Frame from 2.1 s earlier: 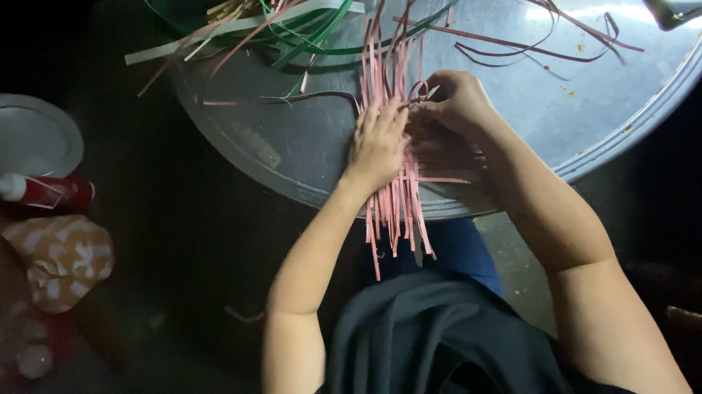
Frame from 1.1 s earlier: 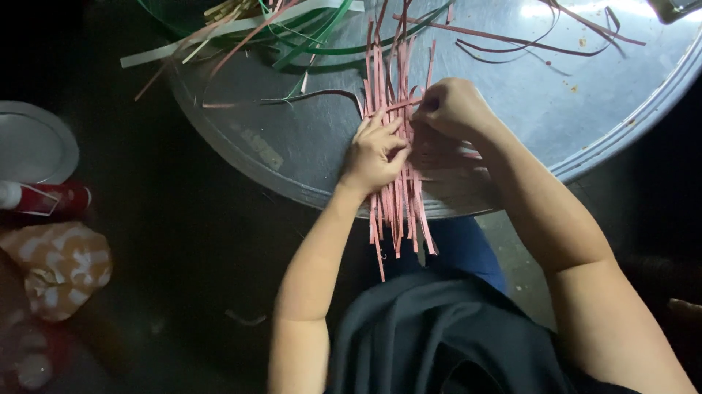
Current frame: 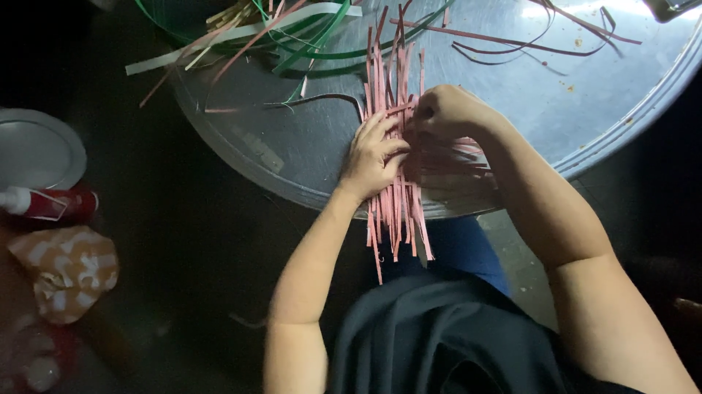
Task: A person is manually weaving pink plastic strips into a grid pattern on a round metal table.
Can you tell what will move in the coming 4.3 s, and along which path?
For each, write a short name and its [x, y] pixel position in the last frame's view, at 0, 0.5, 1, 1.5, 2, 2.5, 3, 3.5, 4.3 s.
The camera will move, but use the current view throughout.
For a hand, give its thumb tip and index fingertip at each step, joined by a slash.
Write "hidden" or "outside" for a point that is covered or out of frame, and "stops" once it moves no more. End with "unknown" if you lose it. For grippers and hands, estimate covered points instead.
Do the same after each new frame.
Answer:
pink woven plastic strip mat: [394, 153] [395, 149] [395, 152] [394, 151] [397, 154] [397, 148] [375, 141] [370, 132] [372, 132]
left hand: [408, 154]/[409, 147] [420, 153]/[422, 151] [411, 150]/[404, 149] [407, 152]/[407, 149] [406, 156]/[405, 153] [410, 146]/[408, 136] [347, 160]/[347, 158] [356, 155]/[355, 156] [373, 146]/[364, 136]
right hand: [414, 126]/[420, 123] [415, 124]/[420, 122] [418, 125]/[422, 124] [416, 121]/[418, 123] [424, 122]/[434, 126] [414, 122]/[417, 125] [398, 101]/[405, 108] [395, 92]/[402, 99] [394, 95]/[399, 100]

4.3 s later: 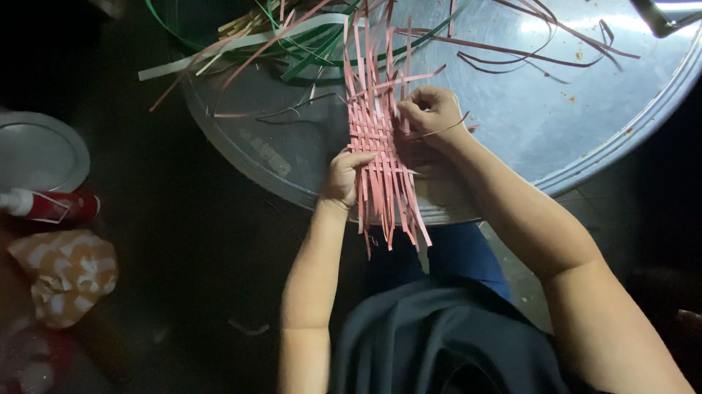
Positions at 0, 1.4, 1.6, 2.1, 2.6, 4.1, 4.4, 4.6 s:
pink woven plastic strip mat: [378, 140] [378, 146] [375, 142] [380, 138] [383, 141] [391, 154] stops
left hand: [379, 153]/[370, 144] [375, 167]/[374, 154] [376, 162]/[372, 152] [384, 149]/[380, 137] [385, 152]/[382, 137] [392, 139]/[385, 118] [384, 139]/[397, 120] [384, 144]/[398, 122]
right hand: [400, 105]/[406, 109] [399, 125]/[406, 132] [393, 116]/[402, 118] [400, 128]/[409, 130] [405, 112]/[414, 117] [406, 135]/[412, 128] [435, 127]/[430, 104] [426, 100]/[425, 90]

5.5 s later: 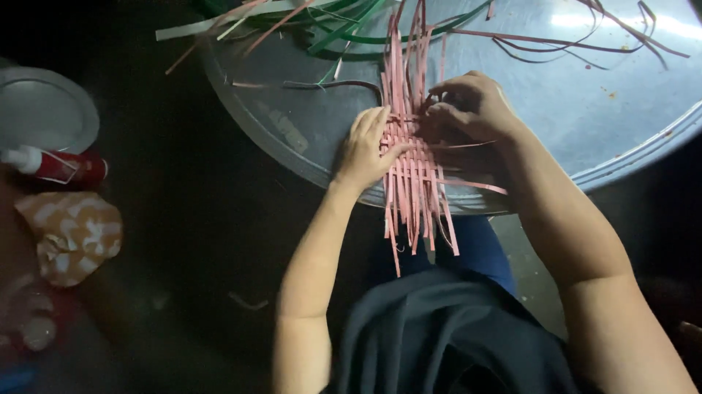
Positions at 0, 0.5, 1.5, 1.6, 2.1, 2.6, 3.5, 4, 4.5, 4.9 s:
left hand: [412, 147]/[392, 107] [410, 147]/[397, 120] [406, 141]/[430, 116] [411, 139]/[429, 118] [435, 155]/[428, 129] [433, 154]/[429, 132] [433, 149]/[429, 123] stops
right hand: [436, 105]/[432, 93] [431, 121]/[424, 109] [432, 127]/[429, 115] [431, 127]/[427, 116] [437, 121]/[433, 98] [435, 124]/[438, 107] [440, 119]/[439, 118] [433, 134]/[434, 123] [475, 112]/[466, 104] [483, 225]/[491, 217]

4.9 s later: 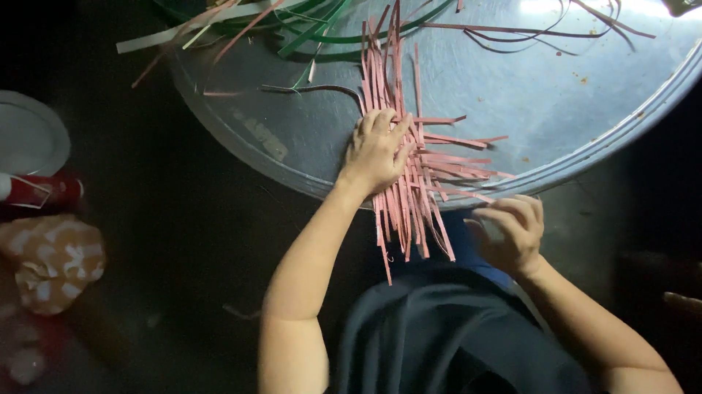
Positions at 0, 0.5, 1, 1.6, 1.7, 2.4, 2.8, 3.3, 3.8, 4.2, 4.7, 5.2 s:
pink woven plastic strip mat: [398, 153] [402, 154] [403, 153] [403, 155] [404, 159] [403, 162] [413, 163] [410, 182] [419, 164] [419, 160] stops
left hand: [413, 146]/[409, 121] [415, 142]/[408, 115] [418, 142]/[411, 117] [419, 143]/[411, 117] [419, 146]/[415, 122] [408, 148]/[413, 122] [373, 210]/[389, 189] [343, 206]/[336, 193] [389, 198]/[391, 193] [421, 200]/[420, 176] [409, 180]/[405, 162] [405, 182]/[400, 164]
right hand: [468, 220]/[475, 211] [444, 200]/[442, 192] [444, 230]/[433, 199] [442, 211]/[433, 194] [441, 210]/[432, 203] [424, 171]/[422, 172] [345, 164]/[345, 162] [385, 147]/[377, 131] [411, 125]/[411, 119] [403, 124]/[402, 119] [412, 120]/[415, 121] [407, 131]/[415, 131]

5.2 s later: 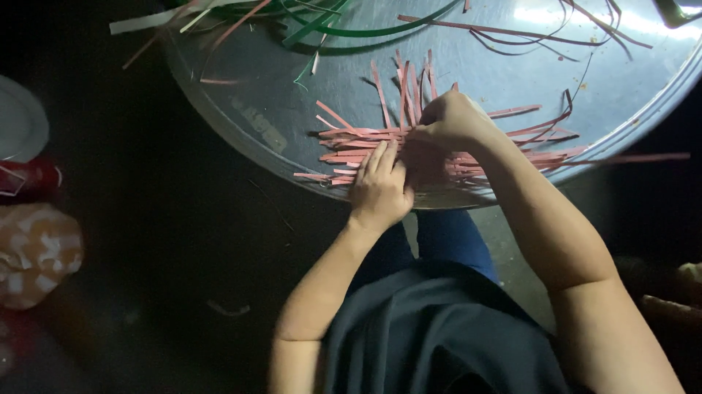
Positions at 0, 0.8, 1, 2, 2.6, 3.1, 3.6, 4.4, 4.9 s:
left hand: [406, 182]/[402, 164] [406, 180]/[404, 165] [412, 178]/[407, 157] [409, 182]/[403, 157] [415, 183]/[405, 159] [387, 142]/[385, 131] [382, 141]/[383, 134] [389, 144]/[377, 140] [382, 140]/[375, 144]
right hand: [411, 131]/[419, 132] [413, 135]/[415, 130] [425, 136]/[423, 131] [424, 139]/[430, 143] [422, 146]/[420, 142] [445, 107]/[450, 102] [434, 135]/[429, 130] [437, 116]/[436, 110] [435, 129]/[432, 122]

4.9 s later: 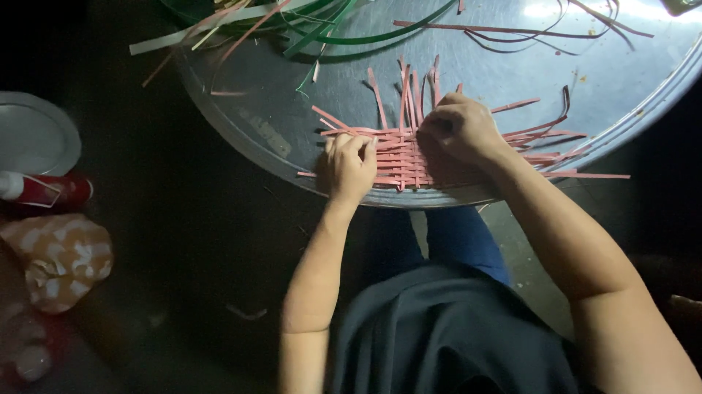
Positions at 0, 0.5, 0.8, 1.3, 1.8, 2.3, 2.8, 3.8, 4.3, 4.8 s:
pink woven plastic strip mat: [414, 159] [413, 158] [414, 158] [425, 155] [413, 162] [383, 151] [371, 146] [370, 143] [374, 140] [377, 138]
left hand: [376, 141]/[370, 145] [377, 139]/[372, 145] [375, 137]/[372, 144] [412, 179]/[416, 174] [422, 196]/[417, 186] [362, 173]/[362, 156] [360, 155]/[339, 139] [363, 157]/[338, 139] [365, 158]/[343, 139] [379, 163]/[344, 130]
right hand: [428, 128]/[425, 121] [426, 126]/[423, 127] [429, 125]/[427, 123] [552, 315]/[537, 341] unknown

